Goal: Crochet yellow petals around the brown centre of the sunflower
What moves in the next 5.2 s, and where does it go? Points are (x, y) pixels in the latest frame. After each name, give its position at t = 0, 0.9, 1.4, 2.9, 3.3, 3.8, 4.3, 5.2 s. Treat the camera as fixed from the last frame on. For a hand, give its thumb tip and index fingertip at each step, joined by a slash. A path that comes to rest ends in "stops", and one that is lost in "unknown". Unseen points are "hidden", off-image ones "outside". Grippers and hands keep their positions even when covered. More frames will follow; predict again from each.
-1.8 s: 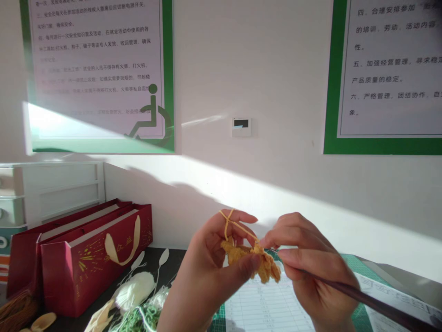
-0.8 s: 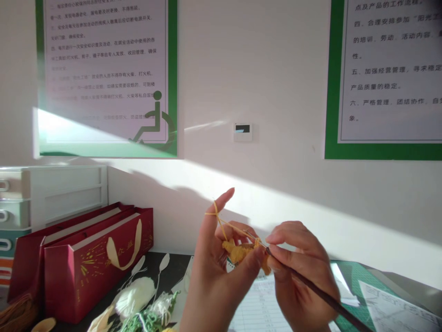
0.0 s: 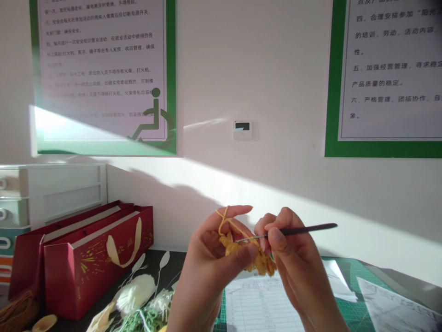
yellow crochet sunflower with brown centre: (253, 256) (255, 261) (260, 258) (240, 254) (261, 261) (266, 282) (262, 292) (258, 292)
dark-handled crochet hook: (289, 231) (279, 227) (297, 219) (303, 225) (318, 226) (317, 219) (311, 223) (343, 238)
left hand: (268, 243)/(251, 210) (269, 248)/(263, 227) (281, 271)/(273, 222) (260, 240)/(252, 213) (266, 249)/(253, 203) (269, 277)/(260, 208) (261, 283)/(260, 209) (260, 275)/(262, 214)
right hand: (270, 228)/(275, 240) (273, 222)/(274, 239) (282, 222)/(282, 225) (276, 230)/(274, 231) (285, 226)/(285, 229) (298, 224)/(295, 228) (299, 227)/(294, 231) (312, 245)/(306, 248)

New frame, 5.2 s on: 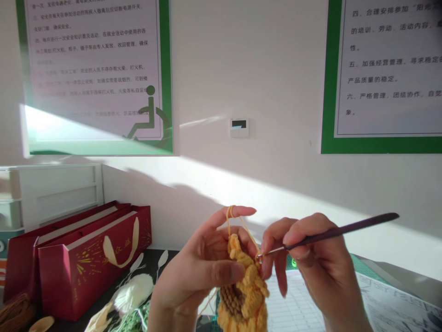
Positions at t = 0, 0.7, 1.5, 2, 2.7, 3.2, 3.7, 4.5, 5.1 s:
yellow crochet sunflower with brown centre: (244, 291) (244, 289) (245, 279) (244, 283) (246, 285) (250, 276) (260, 292) (257, 286) (248, 285)
dark-handled crochet hook: (329, 234) (349, 258) (295, 277) (356, 251) (288, 229) (323, 285) (315, 297) (315, 290) (303, 300)
left hand: (247, 273)/(251, 212) (247, 269)/(247, 209) (247, 237)/(234, 191) (245, 263)/(234, 194) (242, 270)/(241, 200) (250, 236)/(233, 193) (265, 268)/(250, 202) (259, 252)/(245, 199) (254, 230)/(249, 205)
right hand: (299, 243)/(293, 245) (290, 257)/(283, 255) (270, 259)/(268, 258) (300, 242)/(295, 245) (279, 238)/(275, 237) (269, 249)/(267, 246) (279, 259)/(267, 261) (277, 263)/(275, 266) (266, 275)/(261, 282)

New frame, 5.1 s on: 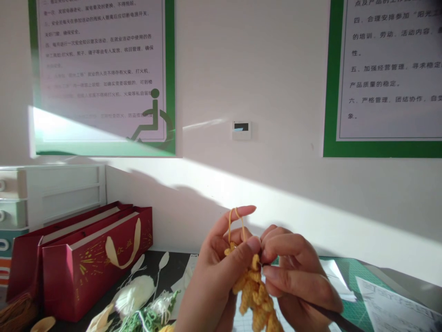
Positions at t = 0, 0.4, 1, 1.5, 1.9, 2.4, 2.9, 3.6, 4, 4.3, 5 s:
yellow crochet sunflower with brown centre: (254, 288) (265, 291) (255, 292) (250, 265) (255, 261) (256, 261) (254, 258) (250, 255) (253, 255) (249, 251) (253, 261)
dark-handled crochet hook: (307, 302) (333, 289) (294, 234) (291, 230) (304, 226) (316, 228) (342, 243) (313, 296) (292, 292) (346, 280) (286, 234)
left hand: (259, 233)/(254, 209) (281, 272)/(250, 203) (275, 282)/(257, 216) (263, 250)/(235, 197) (269, 270)/(246, 205) (267, 275)/(244, 209) (273, 270)/(244, 208) (275, 272)/(239, 203) (271, 252)/(235, 198) (261, 246)/(221, 189) (258, 243)/(223, 193)
right hand: (270, 278)/(267, 284) (281, 272)/(281, 273) (294, 227)/(288, 243) (271, 233)/(268, 237) (285, 229)/(280, 230) (294, 231)/(291, 234) (293, 239)/(291, 242) (274, 264)/(283, 268) (273, 256)/(277, 264) (290, 251)/(291, 249) (277, 228)/(278, 246)

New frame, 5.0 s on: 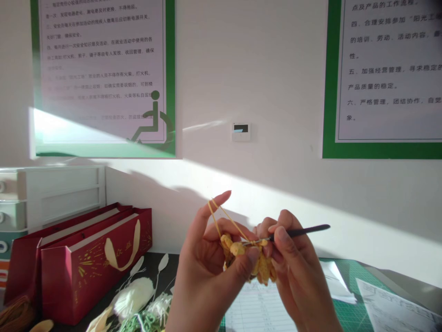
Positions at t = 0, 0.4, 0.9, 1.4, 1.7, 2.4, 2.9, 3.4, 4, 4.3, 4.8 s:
yellow crochet sunflower with brown centre: (254, 260) (255, 275) (248, 299) (253, 288) (249, 263) (252, 262) (246, 266) (249, 270) (252, 274) stops
dark-handled crochet hook: (286, 234) (287, 239) (283, 239) (274, 234) (283, 236) (283, 233) (279, 230) (287, 233) (288, 234) (283, 233) (263, 237)
left hand: (259, 243)/(224, 193) (259, 248)/(220, 188) (265, 286)/(232, 192) (260, 272)/(244, 200) (261, 255)/(230, 192) (257, 244)/(233, 199) (252, 246)/(231, 200) (256, 250)/(237, 205) (257, 251)/(239, 206) (259, 256)/(242, 210) (261, 258)/(251, 214)
right hand: (277, 228)/(279, 246) (278, 237)/(274, 246) (284, 232)/(275, 247) (274, 225)/(269, 244) (266, 240)/(264, 242) (278, 233)/(271, 235) (275, 225)/(267, 241) (281, 222)/(277, 242) (281, 223)/(278, 244) (274, 221)/(274, 242) (261, 223)/(257, 243)

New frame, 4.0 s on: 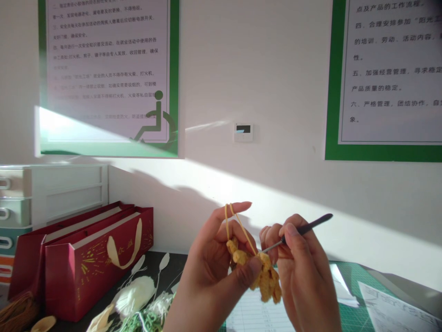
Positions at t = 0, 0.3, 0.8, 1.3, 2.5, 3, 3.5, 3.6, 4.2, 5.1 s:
yellow crochet sunflower with brown centre: (260, 273) (260, 274) (260, 275) (255, 275) (264, 262) (269, 280) (277, 277) (275, 277) (268, 271) (272, 271)
dark-handled crochet hook: (294, 235) (289, 234) (269, 237) (266, 237) (298, 233) (311, 232) (322, 232) (321, 233) (360, 257) (367, 268)
left hand: (265, 251)/(246, 206) (267, 256)/(249, 210) (269, 258)/(258, 214) (265, 255)/(244, 203) (271, 252)/(216, 186) (236, 223)/(232, 195) (277, 268)/(231, 193) (277, 266)/(232, 193) (270, 255)/(233, 196) (272, 255)/(234, 198)
right hand: (287, 224)/(284, 244) (280, 222)/(279, 243) (267, 224)/(262, 243) (264, 222)/(267, 251) (292, 234)/(281, 240) (302, 237)/(293, 237) (309, 239)/(303, 239) (312, 241)/(304, 239) (313, 253)/(314, 251) (318, 253)/(324, 257)

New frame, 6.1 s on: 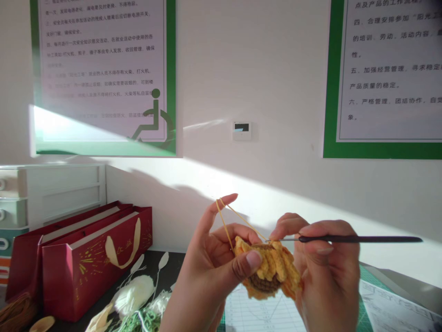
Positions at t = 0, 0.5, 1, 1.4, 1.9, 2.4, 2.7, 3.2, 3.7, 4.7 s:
yellow crochet sunflower with brown centre: (267, 269) (269, 275) (269, 277) (268, 276) (266, 268) (258, 262) (258, 255) (258, 265) (255, 263) (253, 289)
dark-handled crochet hook: (345, 239) (341, 235) (357, 295) (332, 304) (332, 296) (328, 293) (356, 284) (300, 229) (292, 234) (286, 231)
left hand: (265, 249)/(232, 196) (265, 249)/(236, 198) (263, 248)/(236, 199) (265, 250)/(237, 198) (272, 261)/(236, 196) (264, 250)/(227, 194) (266, 246)/(210, 188) (264, 248)/(229, 195) (263, 239)/(226, 192) (276, 278)/(225, 190)
right hand: (317, 237)/(311, 237) (321, 238)/(314, 239) (310, 275)/(306, 277) (307, 284)/(298, 291) (310, 273)/(299, 273) (285, 255)/(293, 273) (293, 250)/(297, 252) (290, 220)/(293, 245) (278, 226)/(282, 245) (290, 232)/(280, 241)

